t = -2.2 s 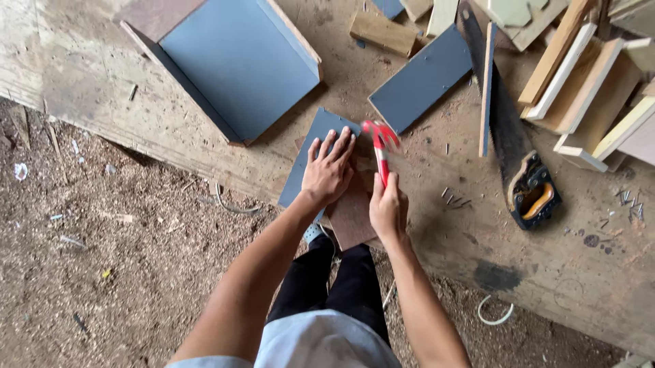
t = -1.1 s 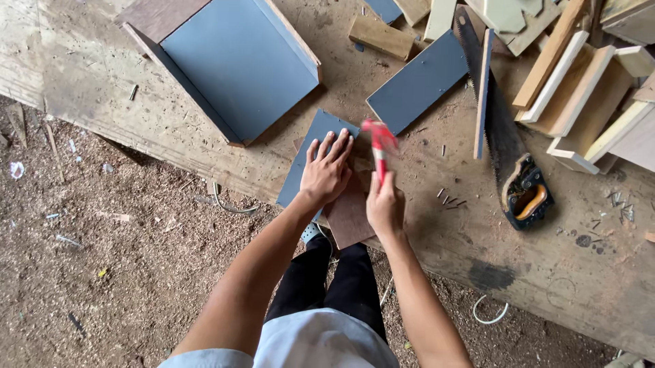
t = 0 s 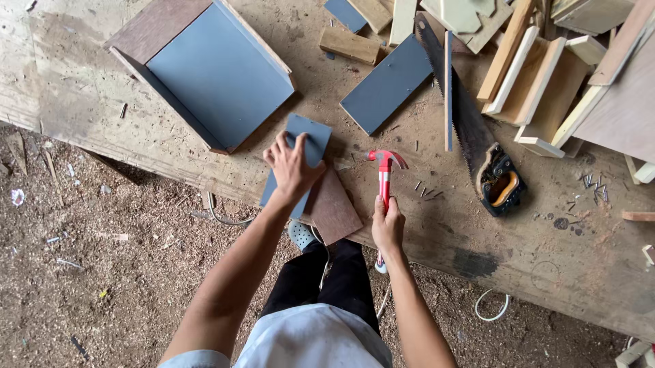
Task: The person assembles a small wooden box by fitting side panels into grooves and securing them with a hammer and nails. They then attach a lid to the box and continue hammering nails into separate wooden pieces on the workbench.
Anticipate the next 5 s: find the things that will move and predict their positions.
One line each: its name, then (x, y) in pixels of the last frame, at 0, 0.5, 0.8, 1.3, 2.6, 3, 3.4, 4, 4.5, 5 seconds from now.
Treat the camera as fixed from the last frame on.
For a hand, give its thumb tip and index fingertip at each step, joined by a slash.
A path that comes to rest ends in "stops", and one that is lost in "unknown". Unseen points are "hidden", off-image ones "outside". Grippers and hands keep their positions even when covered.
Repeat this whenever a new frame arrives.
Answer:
red claw hammer: (385, 194) (390, 194) (389, 193) (379, 194) (374, 173) (384, 173) (369, 187) (366, 185) (382, 183) (367, 179)
left hand: (323, 168)/(304, 132) (306, 151)/(296, 119) (315, 184)/(325, 146) (331, 183)/(331, 155) (329, 168)/(327, 157) stops
right hand: (380, 196)/(378, 205) (384, 193)/(380, 203) (384, 193)/(381, 202) (376, 198)/(375, 208) (370, 186)/(372, 193) (378, 183)/(376, 191) (368, 189)/(364, 200) (367, 192)/(368, 195) (371, 190)/(371, 193) (365, 188)/(369, 192)

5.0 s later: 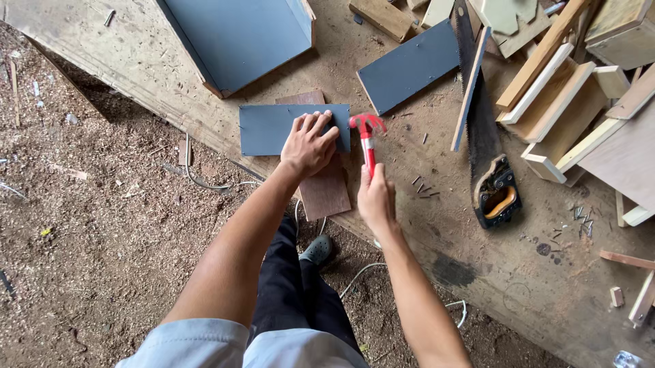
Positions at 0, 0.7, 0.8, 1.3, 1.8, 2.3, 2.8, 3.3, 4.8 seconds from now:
red claw hammer: (369, 159) (366, 163) (375, 168) (376, 168) (372, 158) (388, 162) (370, 165) (394, 181) (389, 203)
blue-gray rectangular panel: (294, 130) (296, 126) (297, 133) (297, 128) (295, 129) (297, 129) (295, 127) (297, 122) (292, 145)
left hand: (333, 143)/(335, 129) (334, 143)/(336, 129) (333, 143)/(335, 130) (335, 145)/(336, 129) (333, 144)/(335, 130) (332, 144)/(333, 131) (332, 145)/(335, 130) (344, 151)/(329, 100) (333, 172)/(335, 124)
right hand: (366, 168)/(369, 173) (366, 175)/(369, 179) (369, 171)/(372, 176) (371, 173)/(371, 174) (370, 168)/(368, 175) (374, 171)/(373, 175) (367, 172)/(368, 178) (385, 192)/(383, 199) (378, 206)/(386, 208)

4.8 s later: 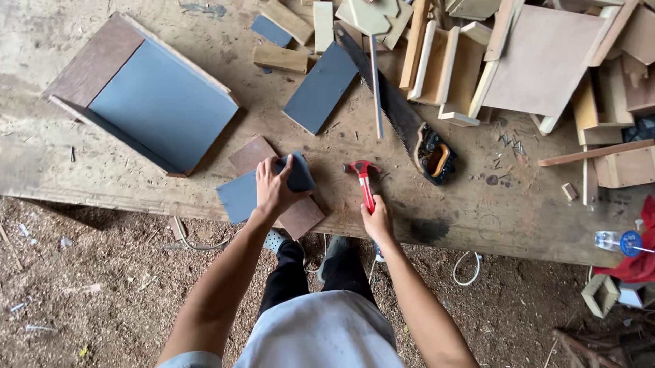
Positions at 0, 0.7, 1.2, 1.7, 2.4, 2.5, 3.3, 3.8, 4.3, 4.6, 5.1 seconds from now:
blue-gray rectangular panel: (265, 188) (322, 177) (356, 145) (357, 134) (350, 139) (349, 145) (282, 217) (274, 234) (291, 206) (293, 205) (287, 205)
pale wooden block: (428, 61) (428, 61) (428, 61) (428, 61) (422, 79) (426, 79) (328, 177) (304, 195) stops
left hand: (309, 194)/(292, 156) (363, 182)/(345, 148) (397, 157)/(385, 119) (395, 146)/(384, 107) (389, 146)/(372, 110) (388, 149)/(370, 112) (323, 199)/(283, 176) (316, 217)/(281, 193) (335, 195)/(308, 168) (322, 183)/(309, 164) (316, 183)/(308, 166)
right hand: (363, 203)/(370, 201) (398, 137)/(400, 137) (391, 129)/(385, 135) (402, 111)/(402, 112) (395, 112)/(401, 111) (401, 109)/(407, 108) (336, 186)/(327, 174) (316, 202)/(323, 194) (361, 196)/(367, 179) (364, 204)/(371, 197) (368, 198)/(367, 195)

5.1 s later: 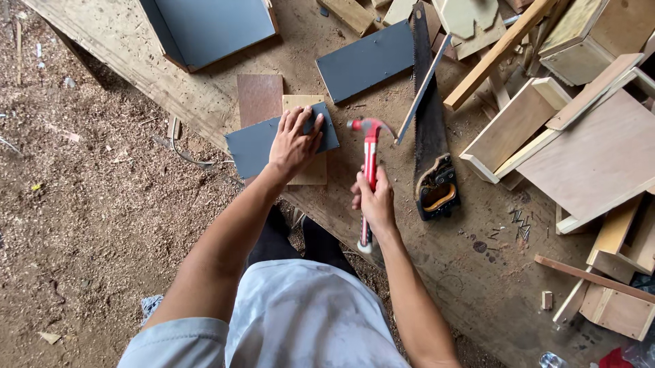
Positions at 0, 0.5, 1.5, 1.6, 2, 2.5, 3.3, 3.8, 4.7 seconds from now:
red claw hammer: (369, 174) (337, 163) (339, 158) (346, 156) (348, 153) (363, 173) (349, 160) (352, 156) (349, 147)
right hand: (360, 176)/(361, 173) (339, 169)/(343, 176) (343, 167)/(346, 175) (346, 165)/(346, 172) (350, 160)/(351, 168) (358, 172)/(358, 186) (353, 155)/(345, 172) (353, 155)/(351, 172) (351, 155)/(354, 165)

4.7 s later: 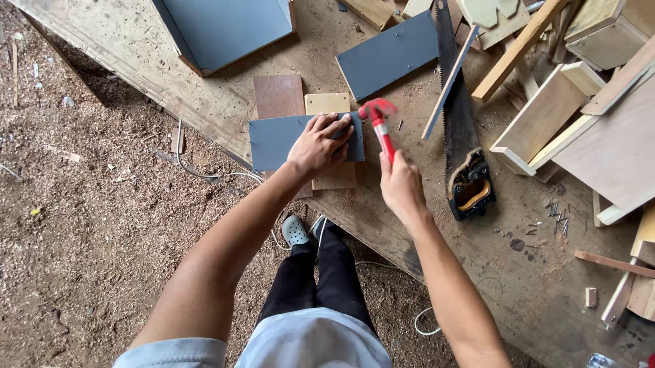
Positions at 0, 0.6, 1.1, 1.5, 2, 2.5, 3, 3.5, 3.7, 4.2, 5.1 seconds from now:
red claw hammer: (388, 147) (393, 141) (393, 146) (396, 145) (390, 166) (385, 172) (382, 198) (394, 196) (384, 192) (402, 215) (404, 193)
blue-gray rectangular panel: (306, 141) (307, 138) (307, 141) (307, 138) (303, 139) (306, 144) (305, 142) (307, 141) (305, 139) (315, 134) (338, 150)
left hand: (346, 147)/(351, 127) (345, 148)/(351, 127) (345, 147)/(351, 127) (344, 149)/(349, 128) (343, 148)/(348, 129) (343, 148)/(350, 128) (345, 150)/(350, 128) (348, 166)/(351, 128) (348, 164)/(351, 127) (340, 176)/(365, 142) (325, 193)/(361, 188)
right hand: (385, 156)/(387, 167) (390, 150)/(391, 160) (389, 156)/(389, 162) (390, 154)/(390, 167) (384, 173)/(389, 183) (381, 179)/(382, 188) (381, 206)/(384, 214) (388, 203)/(391, 209) (383, 201)/(385, 209) (398, 218)/(399, 227) (390, 195)/(394, 205)

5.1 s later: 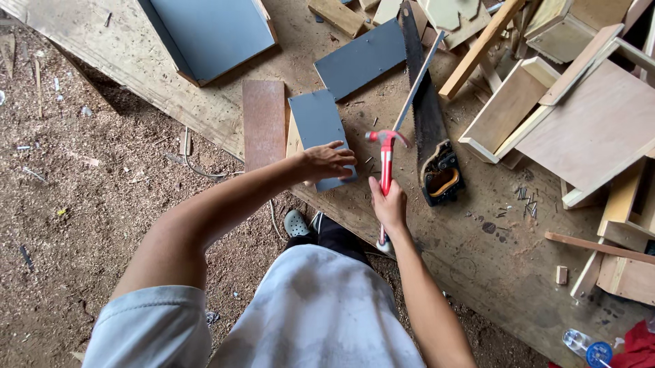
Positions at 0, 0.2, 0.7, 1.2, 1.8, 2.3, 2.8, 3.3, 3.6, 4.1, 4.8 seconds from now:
red claw hammer: (386, 179) (375, 158) (358, 162) (362, 160) (361, 157) (358, 154) (346, 153) (352, 154) (354, 165) (359, 158) (356, 152)
blue-gray rectangular panel: (322, 140) (323, 146) (315, 147) (319, 143) (319, 138) (312, 130) stops
left hand: (312, 181)/(346, 175) (315, 190)/(345, 184) (303, 171)/(306, 142) (312, 148)/(296, 137) (313, 136)/(296, 131) (320, 132)/(323, 116) (321, 128)/(323, 121) (319, 127)/(322, 118) (321, 128)/(313, 105) (322, 131)/(317, 115) (320, 132)/(319, 109)
right hand: (371, 181)/(377, 191) (356, 158)/(361, 158) (337, 163)/(347, 166) (341, 160)/(350, 164) (341, 155)/(349, 160) (350, 155)/(354, 168) (342, 158)/(346, 167) (346, 158)/(346, 168) (348, 161)/(347, 173) (339, 155)/(350, 159) (351, 154)/(353, 166)

